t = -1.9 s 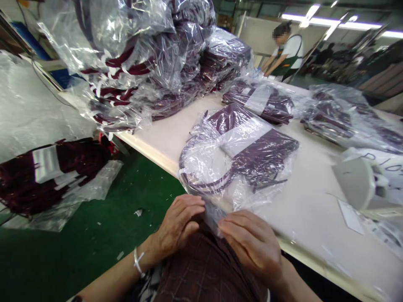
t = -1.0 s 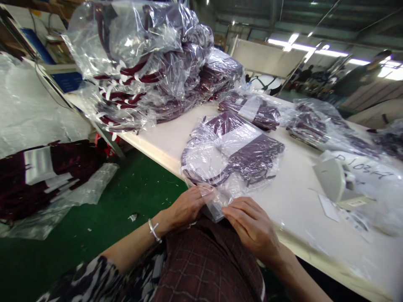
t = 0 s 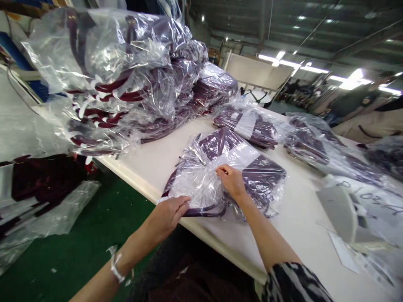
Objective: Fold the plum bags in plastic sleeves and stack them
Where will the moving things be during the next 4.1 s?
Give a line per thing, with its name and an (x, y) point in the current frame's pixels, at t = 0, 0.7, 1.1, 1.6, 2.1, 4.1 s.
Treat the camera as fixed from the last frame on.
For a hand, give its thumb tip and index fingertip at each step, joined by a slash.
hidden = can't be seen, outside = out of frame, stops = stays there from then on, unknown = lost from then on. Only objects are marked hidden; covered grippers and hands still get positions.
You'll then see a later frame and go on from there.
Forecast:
left hand: (187, 206)/(192, 202) (215, 169)/(210, 172) (219, 169)/(214, 171) (214, 167)/(213, 169) stops
right hand: (217, 170)/(216, 173) (217, 171)/(217, 174) (218, 169)/(216, 174) (242, 197)/(243, 204) (249, 204)/(252, 205) (278, 190)/(282, 198)

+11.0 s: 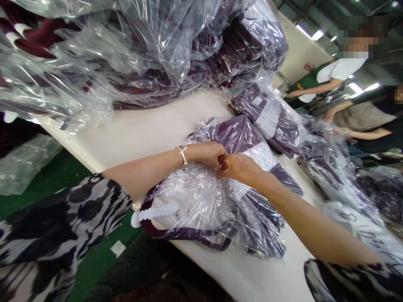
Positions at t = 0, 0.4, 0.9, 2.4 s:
plum handbag in clear plastic sleeve: (230, 180) (233, 180) (239, 181) (267, 203)
left hand: (216, 167)/(220, 166) (217, 161)/(223, 160) (212, 134)/(214, 129) (192, 136)/(201, 130)
right hand: (220, 176)/(223, 173) (221, 170)/(228, 164) (209, 156)/(217, 138) (284, 271)/(294, 261)

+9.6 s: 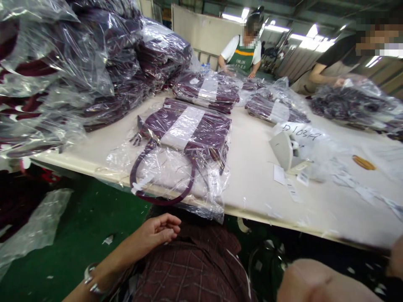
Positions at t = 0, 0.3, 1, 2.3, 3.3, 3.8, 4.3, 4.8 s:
plum handbag in clear plastic sleeve: (183, 143) (183, 143) (183, 143) (178, 142) (181, 138) (168, 134) (174, 139) (182, 147)
left hand: (176, 230)/(180, 225) (181, 225)/(185, 221) (191, 230)/(193, 224) (190, 192)/(196, 181) (202, 121)/(208, 135) (195, 136)/(202, 152) (184, 216)/(196, 209) (169, 195)/(180, 181)

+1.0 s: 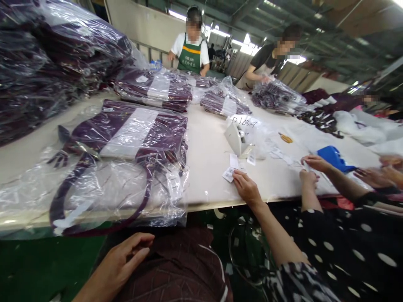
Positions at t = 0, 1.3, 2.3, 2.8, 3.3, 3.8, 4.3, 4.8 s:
plum handbag in clear plastic sleeve: (126, 151) (120, 153) (123, 147) (92, 147) (105, 151) (130, 157) (131, 151) (121, 140)
left hand: (151, 249)/(155, 241) (139, 208)/(149, 192) (122, 127)/(140, 141) (114, 147)/(134, 162) (129, 242)/(145, 227) (118, 219)/(131, 198) (84, 201)/(86, 185) (70, 215)/(83, 205)
right hand: (236, 178)/(230, 175) (163, 199)/(158, 183) (161, 178)/(140, 174) unknown

